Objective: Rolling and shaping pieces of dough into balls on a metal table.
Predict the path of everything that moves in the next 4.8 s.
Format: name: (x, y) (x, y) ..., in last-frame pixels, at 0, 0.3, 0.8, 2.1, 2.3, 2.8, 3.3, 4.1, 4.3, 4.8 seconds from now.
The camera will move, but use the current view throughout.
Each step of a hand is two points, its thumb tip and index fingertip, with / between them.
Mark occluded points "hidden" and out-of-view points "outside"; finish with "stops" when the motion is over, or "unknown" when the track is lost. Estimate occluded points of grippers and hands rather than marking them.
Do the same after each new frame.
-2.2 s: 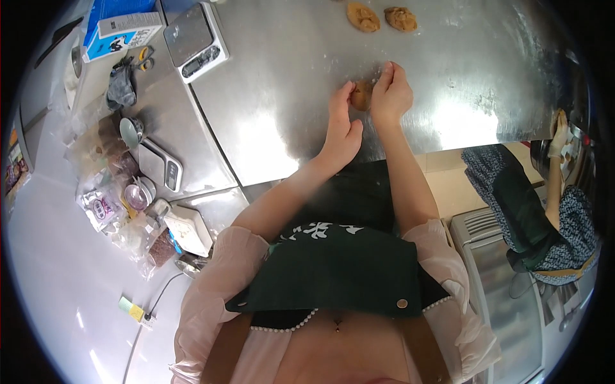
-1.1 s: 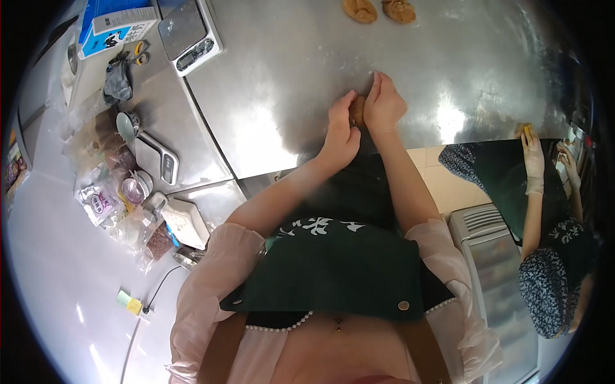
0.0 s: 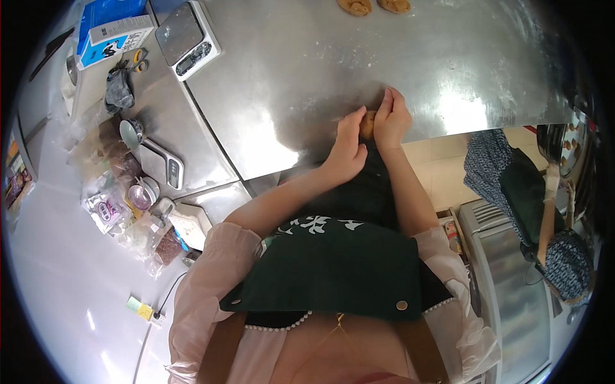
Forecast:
brown dough piece: (367, 124) (365, 95) (360, 100) (366, 117) (369, 123) (369, 133) (377, 116) (366, 156) (377, 149) (378, 162)
left hand: (361, 146)/(363, 110) (358, 124)/(356, 86) (355, 120)/(349, 82) (358, 134)/(358, 98) (361, 145)/(363, 110) (367, 156)/(366, 120) (380, 139)/(378, 98) (338, 171)/(352, 103) (333, 164)/(360, 94) (318, 162)/(376, 110)
right hand: (385, 92)/(386, 88) (388, 63)/(390, 61) (378, 69)/(380, 65) (388, 88)/(388, 84) (389, 92)/(390, 90) (390, 99)/(392, 96) (400, 119)/(409, 105) (352, 176)/(344, 95) (331, 179)/(319, 132) (332, 179)/(320, 141)

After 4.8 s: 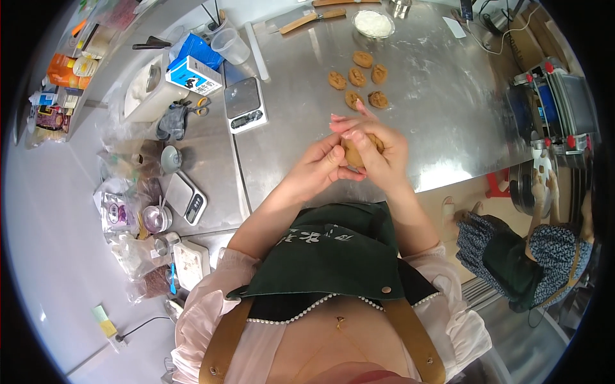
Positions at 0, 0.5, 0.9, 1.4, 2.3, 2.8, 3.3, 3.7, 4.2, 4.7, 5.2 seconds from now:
brown dough piece: (361, 149) (365, 147) (363, 156) (361, 152) (358, 151) (358, 154) (353, 153) (348, 149) stops
left hand: (337, 144)/(360, 136) (341, 142)/(364, 139) (338, 145)/(366, 147) (337, 144)/(365, 150) (329, 139)/(361, 154) (325, 136)/(363, 159) (323, 134)/(364, 155) (313, 130)/(359, 152) (309, 129)/(356, 152) (313, 137)/(353, 157) (317, 139)/(351, 162)
right hand: (343, 151)/(339, 135) (351, 141)/(344, 122) (350, 157)/(340, 128) (359, 141)/(343, 136) (353, 145)/(342, 114) (350, 147)/(340, 117) (350, 138)/(334, 127) (350, 133)/(344, 106) (351, 133)/(339, 110) (341, 132)/(330, 118) (346, 129)/(333, 117)

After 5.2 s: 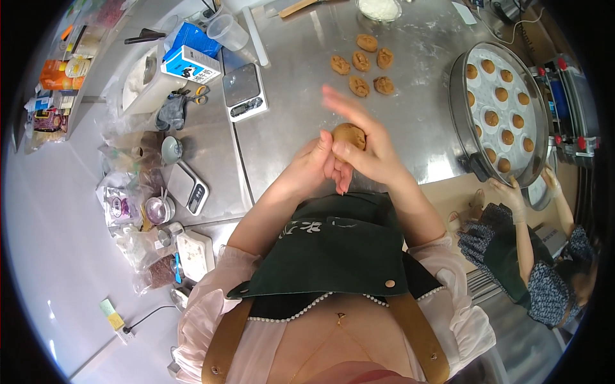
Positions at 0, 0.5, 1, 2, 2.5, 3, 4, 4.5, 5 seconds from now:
brown dough piece: (348, 139) (343, 140) (332, 134) (331, 130) (333, 132) (335, 135) (333, 127) (336, 127) (338, 130)
left hand: (316, 127)/(353, 151) (311, 125)/(355, 146) (329, 128)/(334, 127) (325, 130)/(328, 114) (327, 144)/(328, 124) (326, 140)/(325, 125) (325, 132)/(331, 120) (330, 126)/(338, 113) (324, 131)/(327, 118)
right hand: (347, 116)/(332, 104) (346, 118)/(330, 104) (376, 129)/(374, 122) (338, 145)/(348, 126) (334, 140)/(345, 117) (344, 141)/(353, 122) unknown

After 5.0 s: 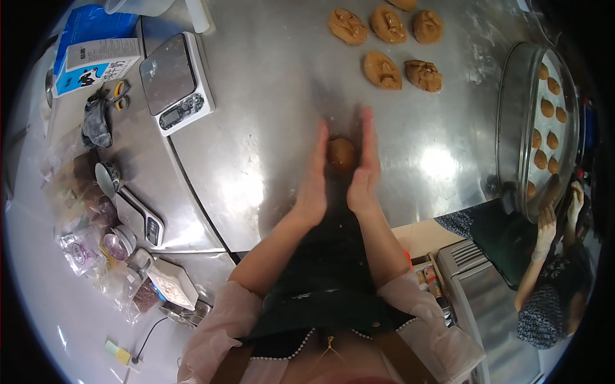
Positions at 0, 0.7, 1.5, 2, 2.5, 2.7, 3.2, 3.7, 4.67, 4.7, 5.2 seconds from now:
left hand: (318, 162)/(319, 121) (312, 161)/(316, 117) (321, 170)/(327, 127) (322, 163)/(327, 118) (326, 161)/(330, 119) (322, 174)/(326, 128) (335, 173)/(327, 126) (329, 171)/(326, 130) (325, 167)/(320, 124) (325, 170)/(319, 128) (311, 151)/(311, 115)
right hand: (356, 168)/(364, 116) (355, 169)/(364, 114) (345, 175)/(356, 124) (341, 180)/(359, 126) (338, 162)/(358, 109) (343, 175)/(366, 126) (351, 178)/(366, 130) (355, 178)/(366, 130) (330, 164)/(347, 118) (331, 161)/(347, 115) (318, 163)/(336, 122)

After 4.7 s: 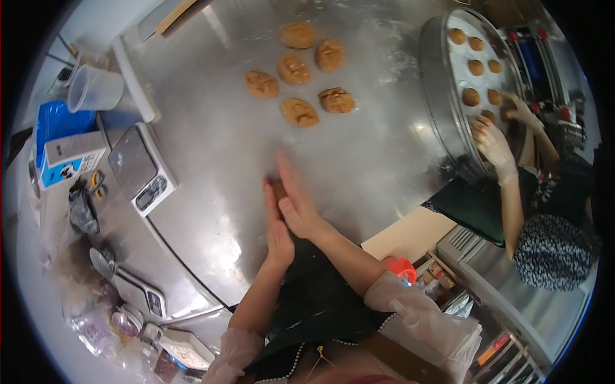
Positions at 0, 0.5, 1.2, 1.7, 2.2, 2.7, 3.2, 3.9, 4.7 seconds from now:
brown dough piece: (280, 192) hidden hidden (273, 199) (279, 200) (285, 202) (287, 208) (296, 208) (209, 138)
left hand: (278, 213)/(266, 179) (262, 201)/(258, 170) (250, 219)/(244, 191) (265, 218)/(257, 179) (269, 212)/(265, 175) (277, 226)/(272, 189) (279, 221)/(275, 182) (299, 221)/(292, 188) (225, 139)/(202, 120)
right hand: (281, 204)/(285, 161) (272, 209)/(278, 170) (259, 210)/(265, 170) (286, 215)/(283, 165) (295, 219)/(293, 168) (295, 216)/(290, 166) (297, 223)/(295, 173) (314, 222)/(319, 181) (301, 145)/(312, 112)

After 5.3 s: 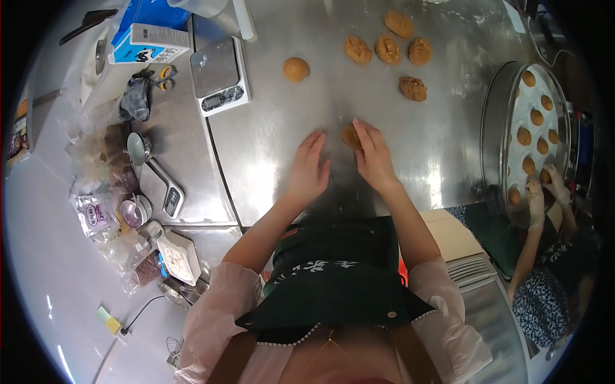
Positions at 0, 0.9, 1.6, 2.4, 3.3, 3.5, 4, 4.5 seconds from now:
brown dough piece: (353, 137) (353, 131) (354, 131) (359, 150) (355, 158) (353, 155) (353, 153) (359, 153)
left hand: (325, 158)/(323, 133) (338, 164)/(351, 134) (337, 164)/(350, 135) (348, 148)/(350, 132) (347, 162)/(350, 145) (340, 167)/(339, 151) (342, 163)/(344, 152) (350, 158)/(353, 133)
right hand: (361, 145)/(356, 118) (349, 163)/(354, 134) (350, 167)/(353, 141) (365, 145)/(370, 136) (363, 117)/(369, 125) (362, 117)/(370, 124) (353, 116)/(362, 125) (371, 130)/(375, 138)

